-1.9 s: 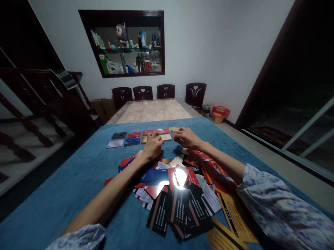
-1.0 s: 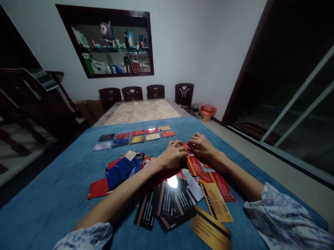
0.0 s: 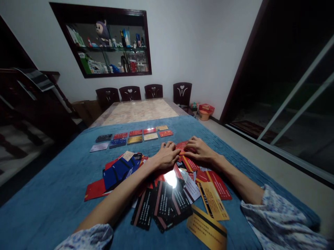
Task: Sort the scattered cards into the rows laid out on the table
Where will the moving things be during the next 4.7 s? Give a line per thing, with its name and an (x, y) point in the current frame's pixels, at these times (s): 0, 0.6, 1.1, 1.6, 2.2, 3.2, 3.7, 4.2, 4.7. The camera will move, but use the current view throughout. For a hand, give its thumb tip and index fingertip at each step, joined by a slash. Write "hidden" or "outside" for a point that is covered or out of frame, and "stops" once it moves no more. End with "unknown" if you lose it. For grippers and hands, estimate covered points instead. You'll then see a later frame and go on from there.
red card: (181, 153) (180, 151) (177, 146) (177, 145) (174, 145) (174, 142) (173, 143) (168, 143) (158, 144)
left hand: (179, 157)/(180, 154) (175, 155)/(176, 154) (167, 149)/(174, 148) (165, 149)/(174, 147) (165, 148)/(171, 142) (165, 147)/(171, 139) (166, 148)/(169, 140) (161, 150)/(164, 141) (151, 151)/(155, 144)
right hand: (184, 153)/(185, 153) (184, 152)/(180, 150) (184, 146)/(182, 147) (185, 145)/(181, 145) (183, 145)/(178, 141) (182, 146)/(178, 136) (180, 147)/(176, 138) (175, 148)/(171, 139) (165, 149)/(161, 140)

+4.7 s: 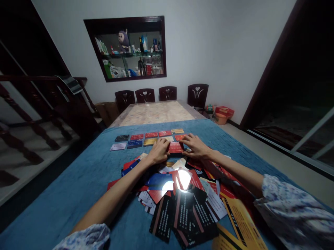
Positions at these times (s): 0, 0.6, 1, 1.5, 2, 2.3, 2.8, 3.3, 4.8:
red card: (175, 147) (163, 143) (156, 139) (152, 133) (151, 133) (151, 134) (151, 135) (151, 135) hidden
left hand: (168, 154)/(171, 147) (156, 150)/(159, 145) (150, 146)/(152, 143) (146, 138)/(148, 136) (146, 137)/(148, 135) (146, 139)/(148, 137) (146, 140)/(148, 138) (144, 140)/(148, 139) (156, 136)/(159, 137)
right hand: (182, 153)/(178, 144) (171, 149)/(168, 143) (164, 144)/(163, 140) (159, 136)/(158, 134) (158, 136)/(156, 133) (157, 137)/(157, 135) (158, 137)/(157, 136) (158, 137)/(157, 136) (174, 133)/(174, 135)

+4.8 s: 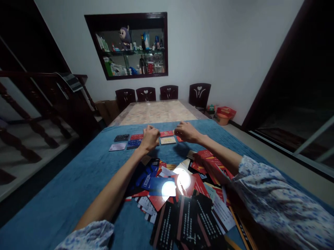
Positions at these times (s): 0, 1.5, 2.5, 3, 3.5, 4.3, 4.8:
red card: hidden (217, 174) (210, 166) (211, 165) (212, 160) (208, 157) (208, 156)
left hand: (157, 136)/(160, 138) (202, 172)/(217, 175) (201, 167)/(202, 168) (204, 167)/(200, 170) (201, 158)/(204, 161) (195, 155)/(203, 148) (196, 153)/(202, 151)
right hand: (176, 133)/(176, 136) (215, 156)/(215, 157) (213, 168)/(210, 165) (214, 173)/(211, 166) (219, 162)/(210, 159) (215, 159)/(208, 152) (214, 162)/(207, 150)

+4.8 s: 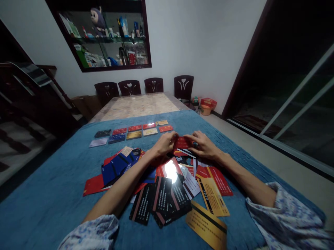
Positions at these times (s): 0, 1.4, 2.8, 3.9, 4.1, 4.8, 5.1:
red card: (183, 142) (178, 142) (148, 133) (133, 127) stops
left hand: (173, 141)/(179, 139) (169, 149)/(170, 145) (142, 141)/(145, 136) (129, 133)/(131, 130) (128, 132)/(131, 130) (128, 134)/(131, 133) (129, 134)/(131, 133)
right hand: (188, 147)/(183, 137) (183, 148)/(180, 139) (155, 139)/(154, 133) (141, 131)/(141, 128) (140, 130)/(140, 127) (140, 131)/(140, 129) (141, 131)/(141, 130)

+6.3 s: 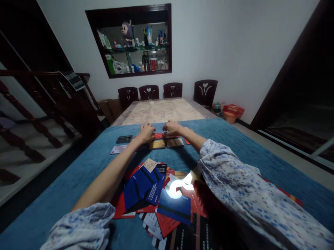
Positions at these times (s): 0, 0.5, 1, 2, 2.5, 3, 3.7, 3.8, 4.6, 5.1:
dark gray card with white text: (232, 178) (232, 178) (232, 178) (232, 178) (234, 182) (237, 180) (229, 167) (227, 166) (222, 162) (224, 164)
left hand: (153, 135)/(156, 133) (163, 138)/(165, 141) (181, 147)/(184, 149) (218, 177)/(228, 174) (215, 178)/(218, 177) (216, 175)/(214, 179) (208, 160)/(216, 159) (208, 160)/(217, 155) (204, 157)/(210, 155) (205, 157)/(211, 156)
right hand: (165, 135)/(163, 132) (179, 133)/(178, 135) (201, 144)/(200, 146) (231, 175)/(229, 170) (229, 181)/(224, 172) unknown

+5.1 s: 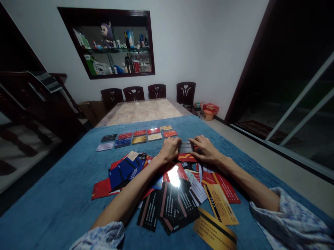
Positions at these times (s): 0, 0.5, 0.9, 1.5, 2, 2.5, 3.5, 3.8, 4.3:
dark gray card with white text: (186, 147) (186, 146) (184, 148) (181, 148) (176, 150) (165, 153) (136, 154) (128, 154) (115, 154)
left hand: (176, 145)/(181, 144) (178, 151)/(180, 144) (178, 154)/(179, 146) (173, 154)/(176, 148) (167, 157)/(170, 151) (156, 159)/(160, 153) (128, 162)/(133, 154) (120, 163)/(126, 154) (106, 162)/(112, 154)
right hand: (191, 152)/(186, 141) (191, 152)/(187, 141) (190, 154)/(187, 145) (187, 154)/(184, 146) (181, 156)/(179, 148) (170, 159)/(169, 151) (143, 160)/(145, 153) (134, 160)/(137, 154) (121, 159)/(124, 153)

